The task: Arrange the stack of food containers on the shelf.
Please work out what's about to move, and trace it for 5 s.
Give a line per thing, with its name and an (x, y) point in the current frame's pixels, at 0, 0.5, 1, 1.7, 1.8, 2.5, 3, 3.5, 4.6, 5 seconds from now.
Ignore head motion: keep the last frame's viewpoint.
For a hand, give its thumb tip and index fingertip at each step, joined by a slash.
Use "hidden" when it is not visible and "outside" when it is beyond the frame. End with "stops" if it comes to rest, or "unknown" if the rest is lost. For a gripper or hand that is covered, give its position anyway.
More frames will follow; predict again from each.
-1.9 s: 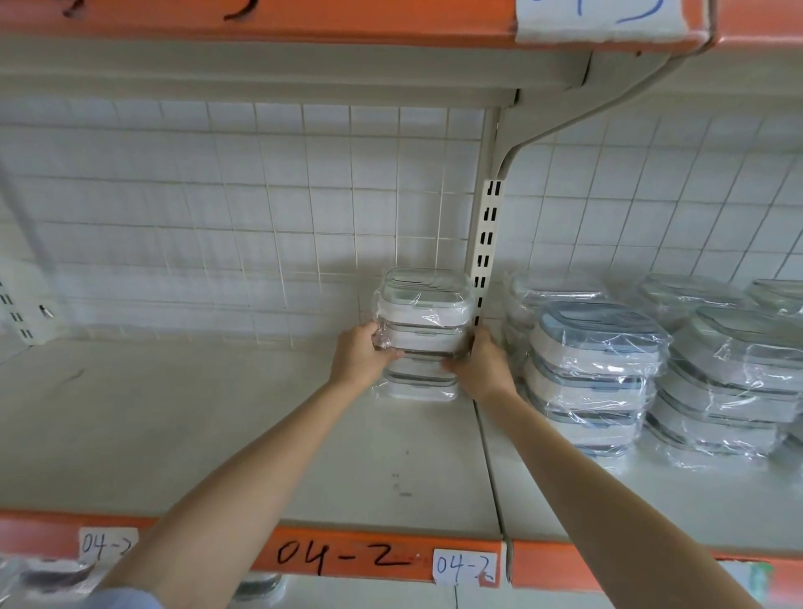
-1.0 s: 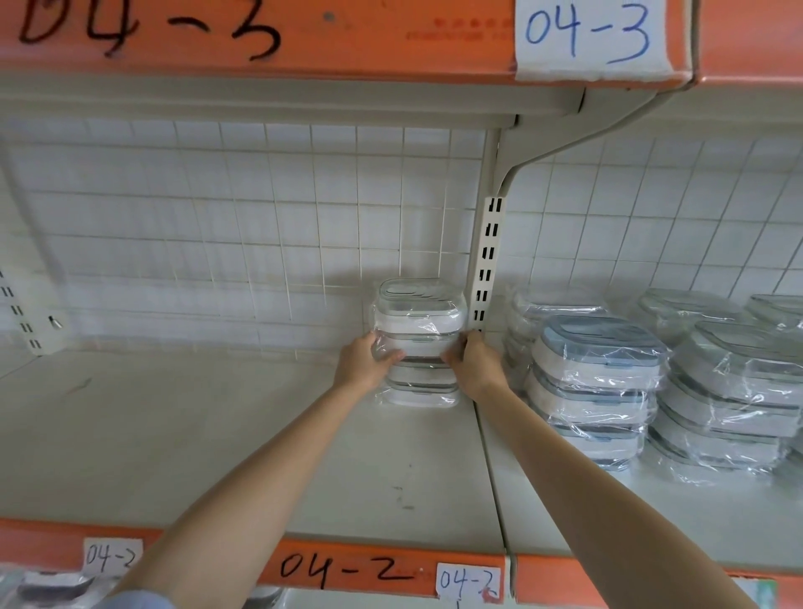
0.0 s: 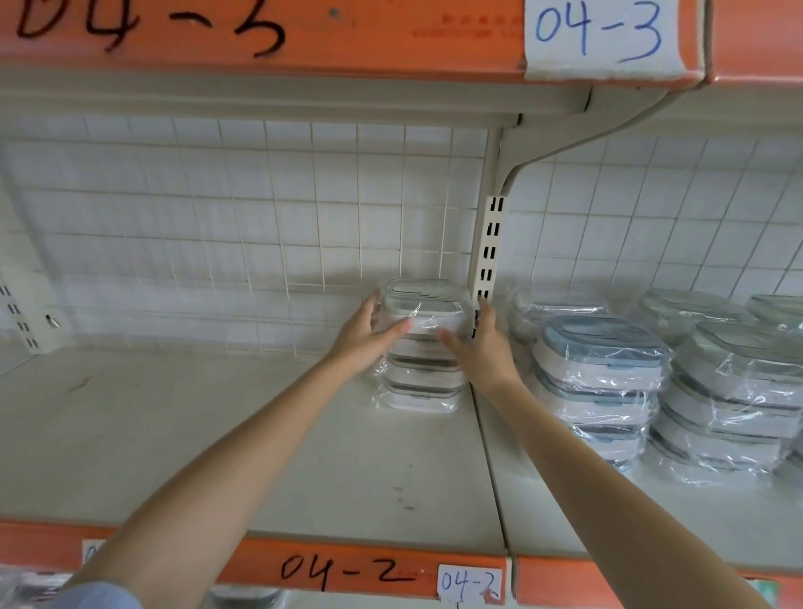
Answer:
wrapped blue-lid food container: hidden hidden hidden hidden hidden (319, 541) (319, 541) (342, 484) (422, 591) outside
wrapped blue-lid food container: hidden hidden hidden hidden hidden (340, 520) (340, 520) (340, 520) (356, 607) outside
left hand: (409, 321)/(381, 289) (412, 314)/(388, 295) (413, 334)/(387, 302) (318, 460)/(317, 427) (272, 528)/(279, 487) outside outside/(293, 586) (328, 538)/(320, 515) outside/(363, 552) outside/(362, 575)
right hand: (438, 326)/(480, 296) (456, 315)/(471, 286) (467, 321)/(469, 284) (398, 423)/(382, 394) (362, 490)/(349, 458) outside (342, 606)/(353, 540) (358, 494)/(362, 462) outside/(433, 548) outside/(445, 576)

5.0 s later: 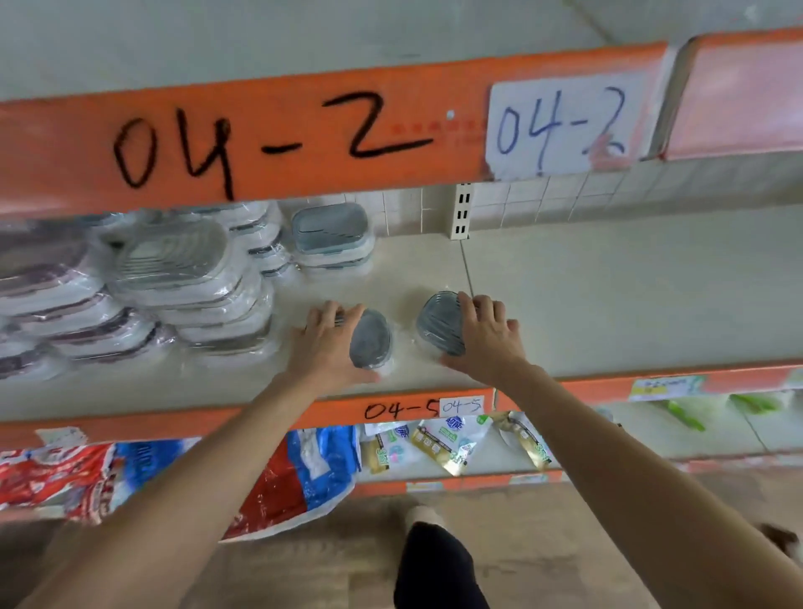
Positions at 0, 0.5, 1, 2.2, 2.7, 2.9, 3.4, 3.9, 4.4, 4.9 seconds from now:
wrapped blue-lid food container: (444, 323) (520, 416) hidden outside outside outside outside outside stops
wrapped blue-lid food container: (366, 340) (329, 428) hidden outside outside outside outside outside stops
left hand: (385, 379)/(362, 303) (351, 520)/(320, 345) unknown
right hand: (434, 353)/(462, 290) (502, 468)/(531, 332) unknown

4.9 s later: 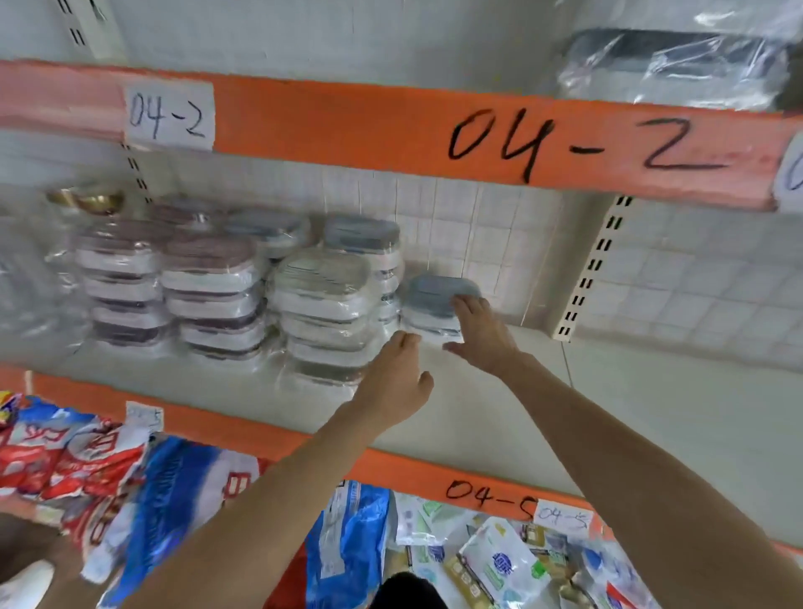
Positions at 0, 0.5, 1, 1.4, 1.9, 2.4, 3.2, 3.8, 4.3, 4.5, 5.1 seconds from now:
wrapped blue-lid food container: (438, 301) (517, 344) (531, 392) (533, 423) (650, 458) outside outside outside stops
wrapped blue-lid food container: (433, 334) (447, 326) (461, 367) (455, 402) (483, 411) outside outside outside outside outside outside
left hand: (425, 365)/(417, 329) (439, 333)/(425, 306) (463, 392)/(447, 341) (457, 432)/(436, 376) (476, 482)/(458, 353) outside outside outside outside outside outside
right hand: (442, 343)/(453, 297) (529, 384)/(541, 352) (533, 427)/(546, 377) (532, 461)/(545, 393) (666, 551)/(658, 378) outside outside outside outside outside outside

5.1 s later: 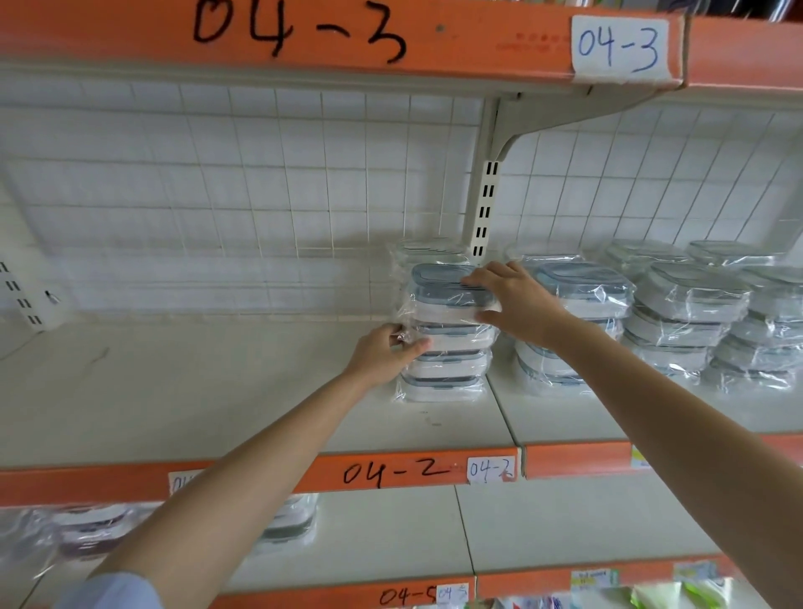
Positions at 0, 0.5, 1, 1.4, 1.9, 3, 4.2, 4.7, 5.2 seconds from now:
wrapped green-lid food container: (281, 496) (281, 496) (281, 496) (281, 496) (263, 488) (365, 551) (305, 423) (296, 369) (299, 383)
wrapped green-lid food container: (279, 506) (279, 506) (279, 506) (279, 506) (279, 506) (286, 481) (201, 406) (208, 356) (300, 342)
left hand: (431, 339)/(417, 334) (372, 385)/(371, 366) (284, 526)/(293, 496) outside (234, 588)/(236, 557) (272, 513)/(277, 475) (185, 448)/(174, 393) (209, 378)/(194, 336) (293, 373)/(286, 315)
right hand: (472, 315)/(460, 275) (448, 360)/(434, 337) (396, 499)/(376, 476) outside/(345, 572) (271, 536)/(270, 483) (381, 594)/(381, 550) (344, 455)/(334, 410) (322, 387)/(315, 370) (307, 358)/(304, 327)

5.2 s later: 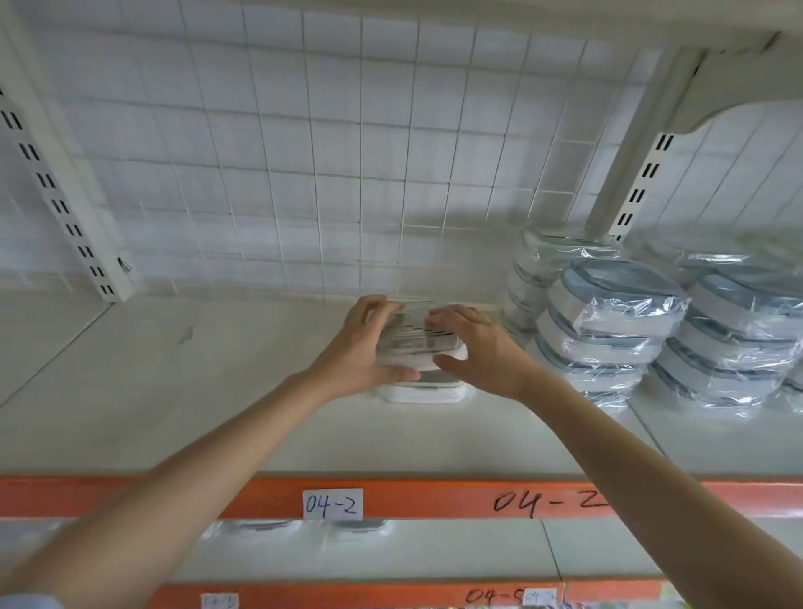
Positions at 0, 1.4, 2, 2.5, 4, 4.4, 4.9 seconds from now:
wrapped green-lid food container: (425, 387) (446, 335) stops
wrapped green-lid food container: (418, 337) (454, 298) (454, 312) stops
wrapped green-lid food container: (365, 506) (365, 506) (365, 506) (365, 506) (447, 550) (449, 535) (449, 544)
wrapped green-lid food container: (362, 523) (362, 523) (362, 523) (362, 523) (365, 509) (367, 521) (378, 548)
left hand: (418, 375)/(402, 305) (426, 332)/(420, 294) (326, 439)/(328, 413) outside (355, 530)/(366, 509) (364, 548)/(358, 487) (377, 584)/(369, 516)
right hand: (435, 359)/(427, 322) (473, 317)/(465, 274) (383, 416)/(366, 391) outside/(339, 606) outside/(471, 564) (457, 556)/(457, 524) (460, 567)/(460, 512)

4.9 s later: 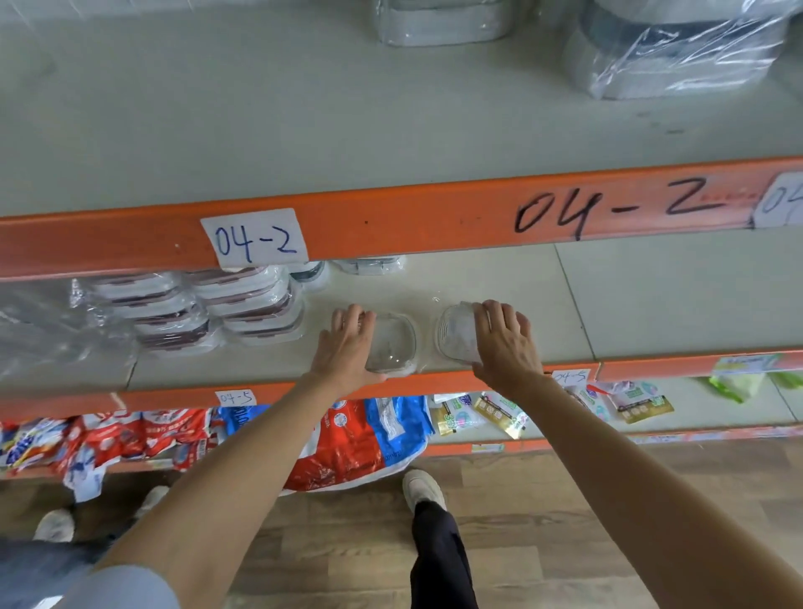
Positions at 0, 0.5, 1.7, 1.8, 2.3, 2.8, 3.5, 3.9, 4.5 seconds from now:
wrapped green-lid food container: (464, 333) (432, 386) outside outside outside outside stops
wrapped green-lid food container: (386, 344) (275, 382) (395, 85) (396, 85) (375, 16) outside outside outside outside
left hand: (387, 374)/(371, 314) (290, 457)/(229, 319) (365, 66)/outside (347, 85)/outside (375, 108)/outside outside outside outside outside
right hand: (478, 355)/(477, 301) (473, 443)/(466, 328) (423, 61)/outside (399, 64)/outside outside outside outside outside outside

